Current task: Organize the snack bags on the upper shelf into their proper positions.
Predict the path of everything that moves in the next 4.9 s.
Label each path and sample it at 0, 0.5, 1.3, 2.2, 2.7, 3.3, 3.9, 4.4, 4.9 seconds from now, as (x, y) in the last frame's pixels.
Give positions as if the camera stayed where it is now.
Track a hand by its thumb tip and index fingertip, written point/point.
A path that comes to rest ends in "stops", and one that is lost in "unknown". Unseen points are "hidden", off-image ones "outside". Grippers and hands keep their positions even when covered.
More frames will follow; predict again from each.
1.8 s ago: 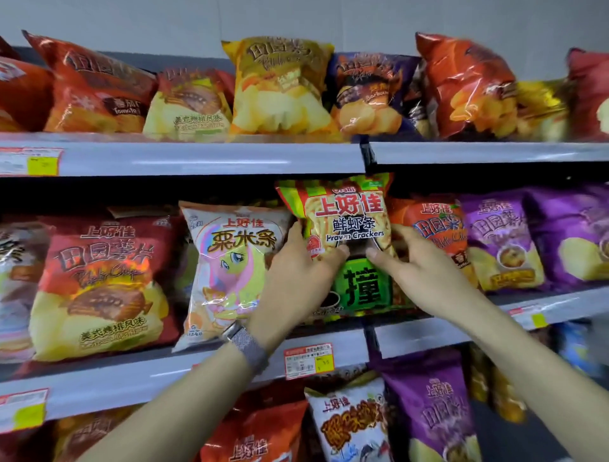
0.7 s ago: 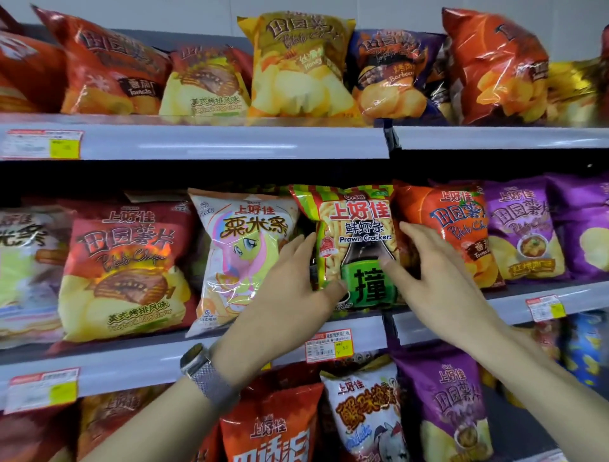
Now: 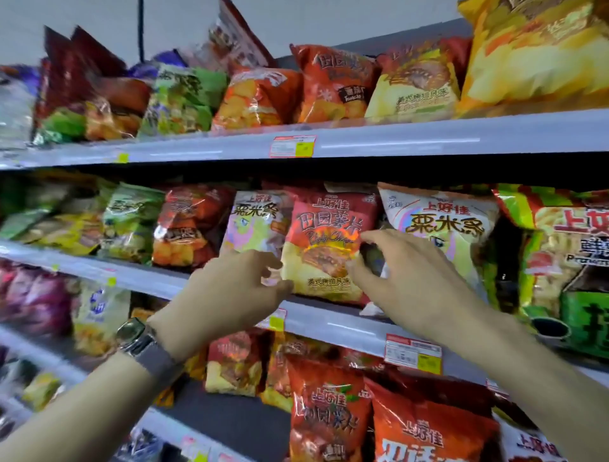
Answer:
white pony corn sticks bag: (257, 227) (257, 227) (252, 238) (222, 223) (170, 226) (202, 229) (313, 222) (321, 240) (323, 241)
red and yellow steak chips bag: (328, 246) (328, 246) (309, 239) (332, 227) (271, 229) (276, 237) (257, 234) stops
left hand: (296, 279)/(283, 266) (235, 244)/(215, 248) (253, 223)/(254, 233) (210, 204)/(215, 211) (151, 212)/(158, 208) (179, 218)/(179, 207) (284, 214)/(284, 197) (298, 238)/(298, 224) (298, 240)/(303, 236)
right hand: (348, 260)/(363, 251) (302, 270)/(352, 211) (308, 251)/(331, 221) (345, 218)/(348, 215) (279, 226)/(275, 231) (259, 229)/(267, 229) (292, 244)/(338, 215) (320, 263)/(352, 250) (322, 267)/(352, 258)

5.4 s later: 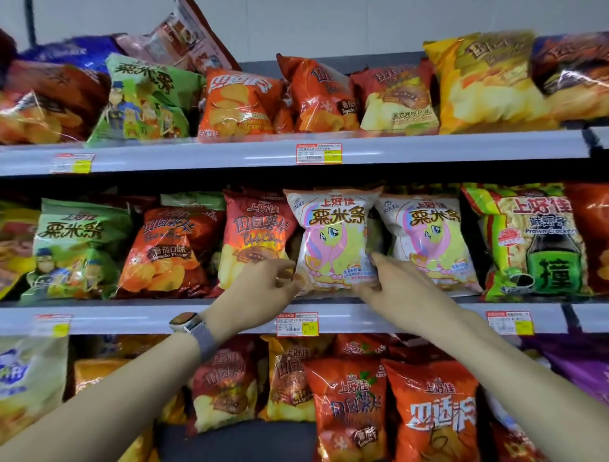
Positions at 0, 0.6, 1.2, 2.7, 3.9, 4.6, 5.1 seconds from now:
light green corn sticks bag: (76, 251) (76, 251) (76, 251) outside (147, 242) stops
red tomato chips bag: (171, 252) (171, 252) (165, 249) (90, 245) stops
left hand: (299, 279)/(296, 263) (173, 296)/(172, 284) (51, 262)/(26, 239) outside (134, 252)/(151, 238) (138, 276)/(130, 230) (139, 281)/(138, 240)
right hand: (356, 284)/(367, 272) (216, 291)/(242, 276) (136, 271)/(193, 250) (37, 285)/(79, 265) (155, 281)/(185, 253) (171, 281)/(186, 266) (170, 280)/(181, 267)

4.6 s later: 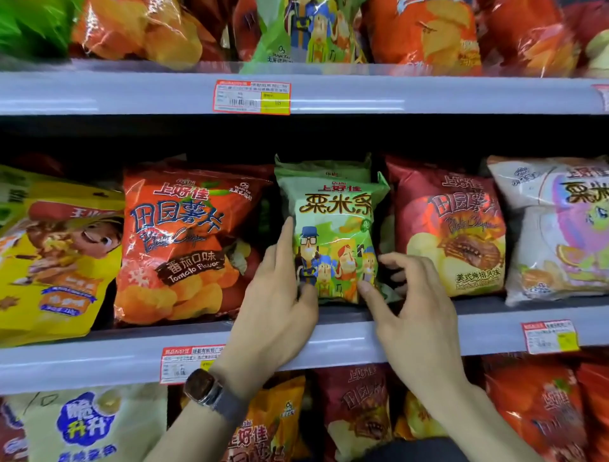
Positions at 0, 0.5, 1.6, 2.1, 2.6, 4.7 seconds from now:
light green corn sticks bag: (333, 236) (335, 233) (340, 248) hidden hidden hidden
yellow chicken feet packet: (52, 267) (52, 267) (52, 267) (52, 267) (18, 257) outside
left hand: (307, 279)/(291, 213) (311, 286)/(300, 228) (34, 374)/(58, 337) outside outside unknown
right hand: (365, 284)/(381, 263) (364, 284)/(372, 265) (89, 340)/(138, 311) outside outside/(52, 236) outside

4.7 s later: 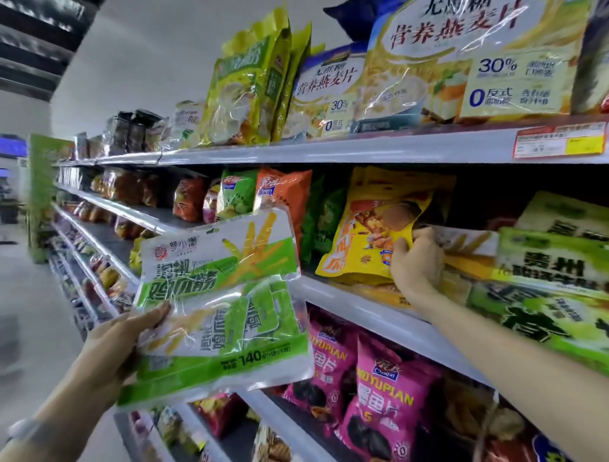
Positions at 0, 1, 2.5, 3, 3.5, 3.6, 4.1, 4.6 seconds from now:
green and white chicken feet packet: (221, 305) (338, 259) (558, 286) (556, 287) (556, 287) (556, 287) hidden hidden
yellow chicken feet packet: (373, 233) hidden (370, 248) stops
left hand: (159, 312)/(159, 318) (299, 256)/(291, 265) (540, 354)/(521, 325) (527, 426)/(489, 379) (310, 343)/(297, 331) (284, 322)/(274, 315) (226, 233)/(217, 222) (247, 220)/(227, 208)
right hand: (404, 239)/(408, 242) (417, 262)/(417, 263) outside outside (361, 340)/(366, 322) (330, 312)/(337, 295) (263, 235)/(302, 208) (255, 223)/(305, 208)

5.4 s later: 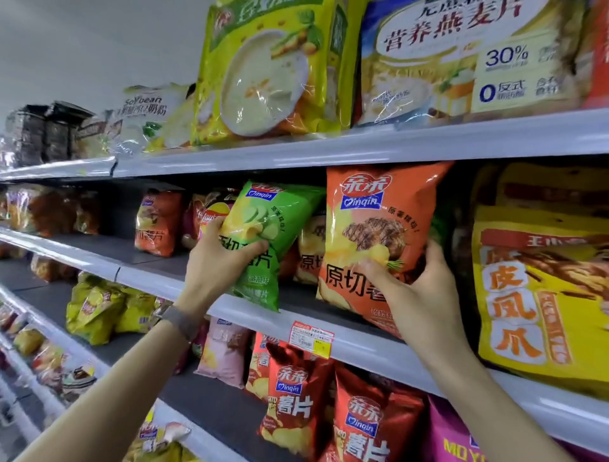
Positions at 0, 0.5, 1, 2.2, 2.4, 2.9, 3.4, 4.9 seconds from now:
green Qinqin chips bag: (262, 240) (197, 251) (251, 253) (392, 249) (393, 251) (403, 248) stops
orange Qinqin chips bag: (376, 243) (297, 238) (303, 238) stops
magenta Lay's chips bag: (211, 217) (211, 217) (211, 217) (211, 217) (211, 217) (211, 217) (211, 217) (174, 227)
left hand: (268, 241)/(233, 218) (200, 264)/(167, 242) (252, 278)/(208, 240) (365, 301)/(343, 244) (356, 310)/(339, 260) (331, 327)/(328, 282) (200, 296)/(199, 272) (168, 226)/(146, 219)
right hand: (363, 262)/(395, 233) (287, 248)/(314, 230) (290, 248)/(315, 225) (386, 254)/(411, 234) (387, 265)/(410, 249) (397, 329)/(421, 319) (205, 282)/(226, 284) (185, 240)/(237, 230)

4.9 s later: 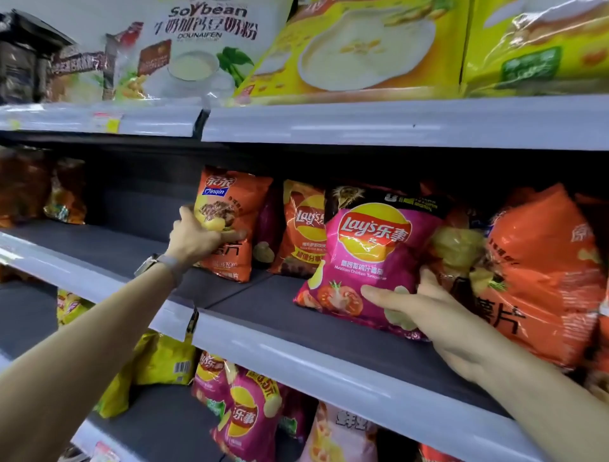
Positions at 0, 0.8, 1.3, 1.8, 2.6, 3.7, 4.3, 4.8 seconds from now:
orange Qinqin chips bag: (226, 224) (171, 212) (100, 211) (160, 228) (397, 255) (414, 254) stops
magenta Lay's chips bag: (369, 262) (254, 240) (180, 220) (152, 225) stops
left hand: (247, 233)/(198, 216) (181, 216)/(172, 208) (108, 212)/(109, 204) (164, 228)/(155, 204) (379, 312)/(377, 264) (380, 330)/(392, 283) (374, 340)/(378, 278) (371, 332)/(372, 299)
right hand: (360, 283)/(408, 256) (269, 282)/(302, 258) (182, 255)/(242, 235) (215, 234)/(250, 219) (399, 301)/(432, 272) (396, 309)/(443, 298) (403, 314)/(443, 312) (411, 310)/(458, 302)

